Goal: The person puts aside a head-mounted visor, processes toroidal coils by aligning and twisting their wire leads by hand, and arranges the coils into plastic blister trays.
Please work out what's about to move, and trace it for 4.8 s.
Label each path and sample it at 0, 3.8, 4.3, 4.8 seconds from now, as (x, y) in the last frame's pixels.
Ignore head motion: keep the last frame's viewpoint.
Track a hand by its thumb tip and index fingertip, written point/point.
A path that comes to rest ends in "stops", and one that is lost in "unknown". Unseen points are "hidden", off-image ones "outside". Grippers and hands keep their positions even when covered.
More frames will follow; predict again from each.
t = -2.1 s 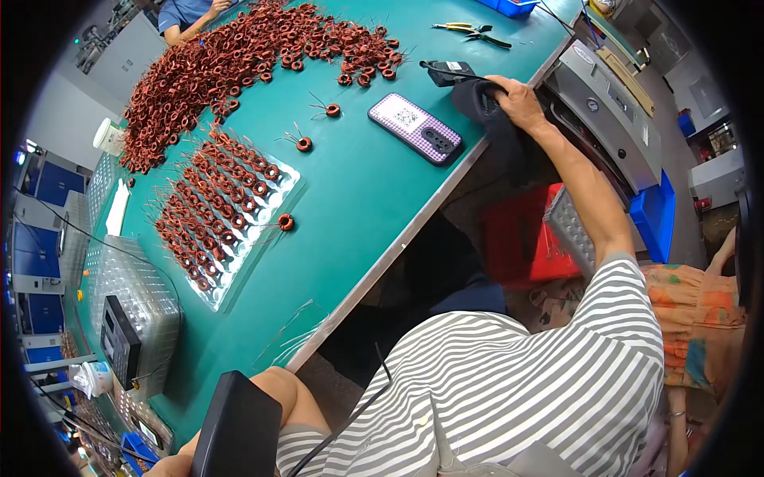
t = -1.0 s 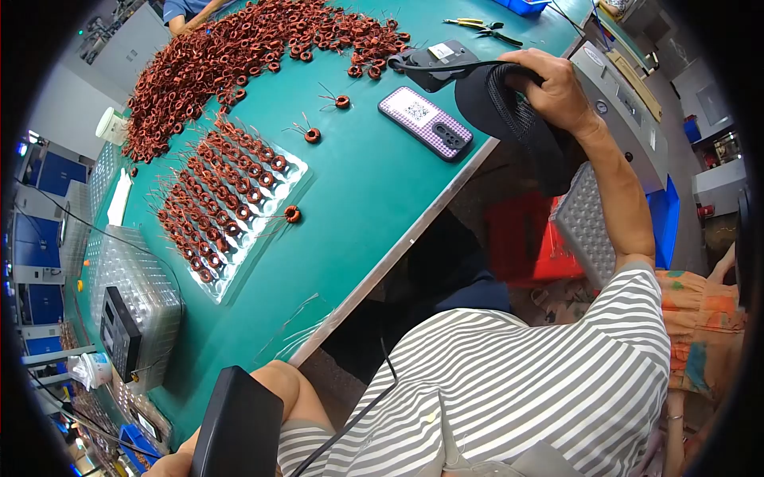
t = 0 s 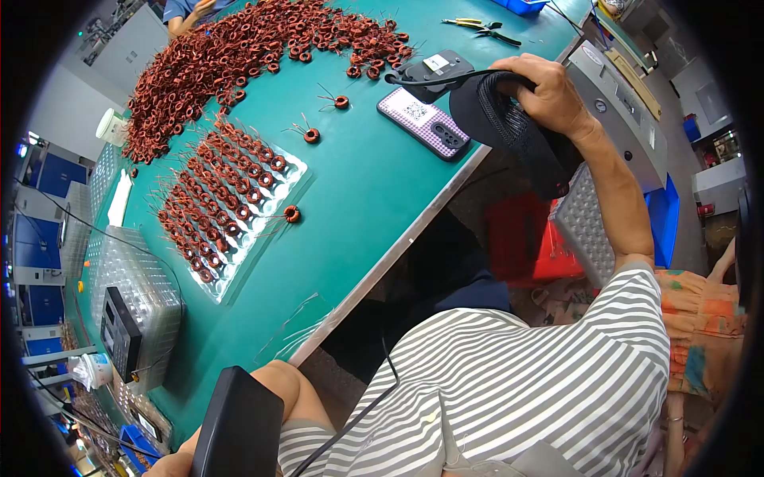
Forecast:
black box device with cable: (241, 426) (222, 456) (227, 458) (232, 461)

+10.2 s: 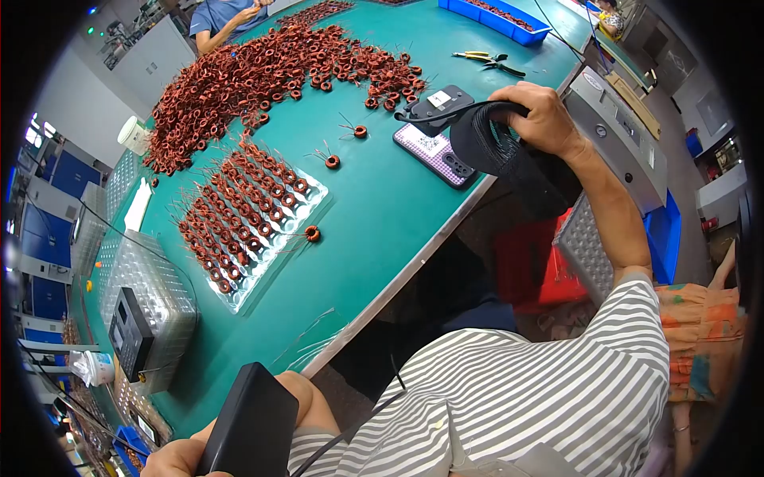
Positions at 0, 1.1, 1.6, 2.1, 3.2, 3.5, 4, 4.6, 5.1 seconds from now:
black cap with mounted camera: (487, 140) (674, 273) hidden hidden hidden hidden hidden hidden hidden
black box device with cable: (252, 423) (594, 121) (653, 179) hidden hidden hidden hidden hidden hidden
right hand: (500, 110)/(495, 97) (684, 251)/(682, 242) (678, 260)/(657, 256) (668, 257)/(666, 231) (549, 313)/(543, 313) (546, 307)/(541, 309) (528, 299)/(523, 301) (365, 276)/(360, 265) (288, 236)/(283, 237)

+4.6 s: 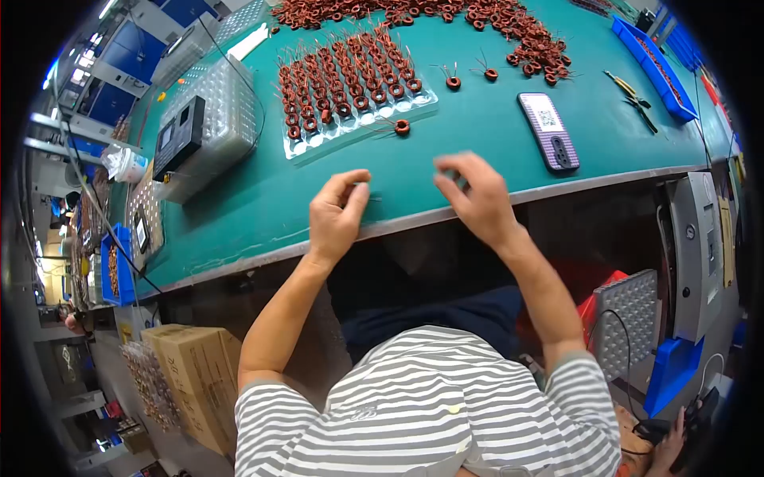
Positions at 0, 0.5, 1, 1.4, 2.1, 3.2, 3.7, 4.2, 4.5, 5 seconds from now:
copper toroidal coil: (402, 126) (420, 130) (405, 144) (395, 155) (391, 167) (391, 135) (388, 151) (367, 157) (289, 135) (295, 144)
left hand: (367, 185)/(369, 174) (335, 130)/(335, 113) (352, 133)/(358, 138) (349, 134)/(355, 139) (351, 157)/(357, 145) (384, 128)/(389, 119) (398, 136)/(412, 131) (361, 140)/(367, 132) (293, 128)/(289, 126) (306, 127)/(288, 127)
right hand: (441, 181)/(443, 168) (390, 114)/(384, 114) (370, 139)/(372, 130) (370, 147)/(374, 138) (378, 168)/(377, 153) (399, 130)/(393, 95) (397, 147)/(392, 96) (392, 152)/(376, 124) (451, 75)/(462, 64) (468, 62)/(458, 68)

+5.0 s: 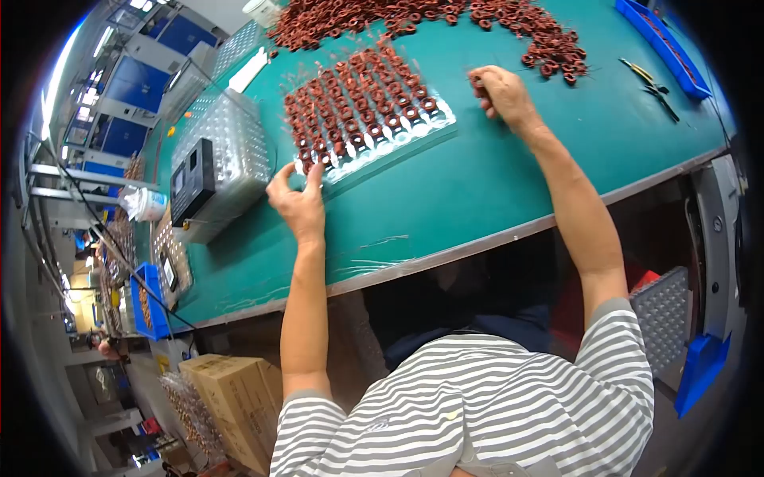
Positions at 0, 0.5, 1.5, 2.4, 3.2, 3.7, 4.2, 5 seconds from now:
copper toroidal coil: (480, 86) (457, 234) (469, 289) (424, 298) (448, 313) (474, 320) (452, 323) (465, 305)
left hand: (316, 167)/(298, 169) (433, 243)/(444, 248) (446, 297)/(439, 297) (387, 334)/(374, 320) (436, 317)/(434, 311) (456, 330)/(445, 303) (461, 325)/(463, 307) (464, 311)/(470, 307)
right hand: (481, 74)/(471, 81) (453, 248)/(440, 232) (460, 306)/(455, 296) (415, 299)/(420, 309) (446, 328)/(443, 313) (464, 330)/(465, 309) (463, 313)/(456, 291) (467, 281)/(460, 274)

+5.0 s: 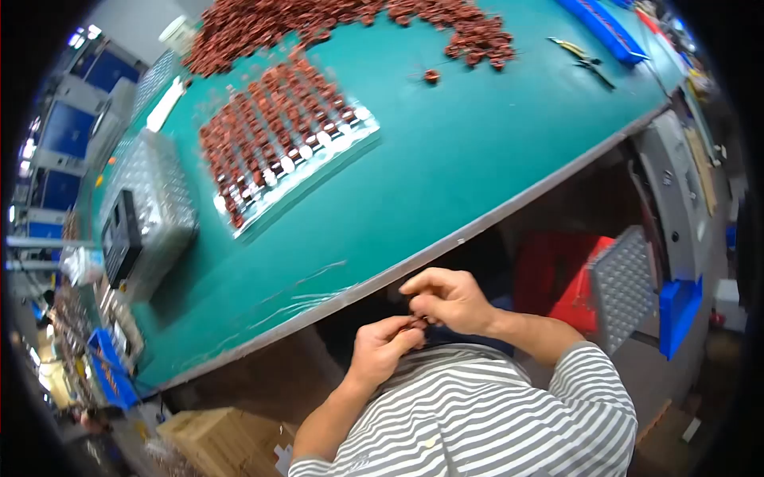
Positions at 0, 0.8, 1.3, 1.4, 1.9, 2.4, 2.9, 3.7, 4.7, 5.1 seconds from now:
copper toroidal coil: (418, 322) (317, 264) (249, 208) stops
copper toroidal coil: hidden hidden hidden hidden hidden hidden hidden (460, 13) (548, 82) (393, 256)
left hand: (418, 332)/(423, 326) (315, 290)/(297, 262) (264, 256)/(237, 233) (266, 257)/(241, 234) (272, 251)/(254, 231) (278, 246)/(261, 226) (279, 246)/(263, 229) (278, 245)/(264, 229) (268, 244)/(254, 229) (403, 271)/(381, 239)
right hand: (414, 302)/(405, 296) (299, 265)/(303, 259) (244, 201)/(252, 185) (276, 157)/(276, 143) (474, 34)/(483, 14) (474, 6)/outside (447, 37)/(456, 31) (459, 22)/(464, 16) (552, 62)/(541, 64) (397, 261)/(388, 254)

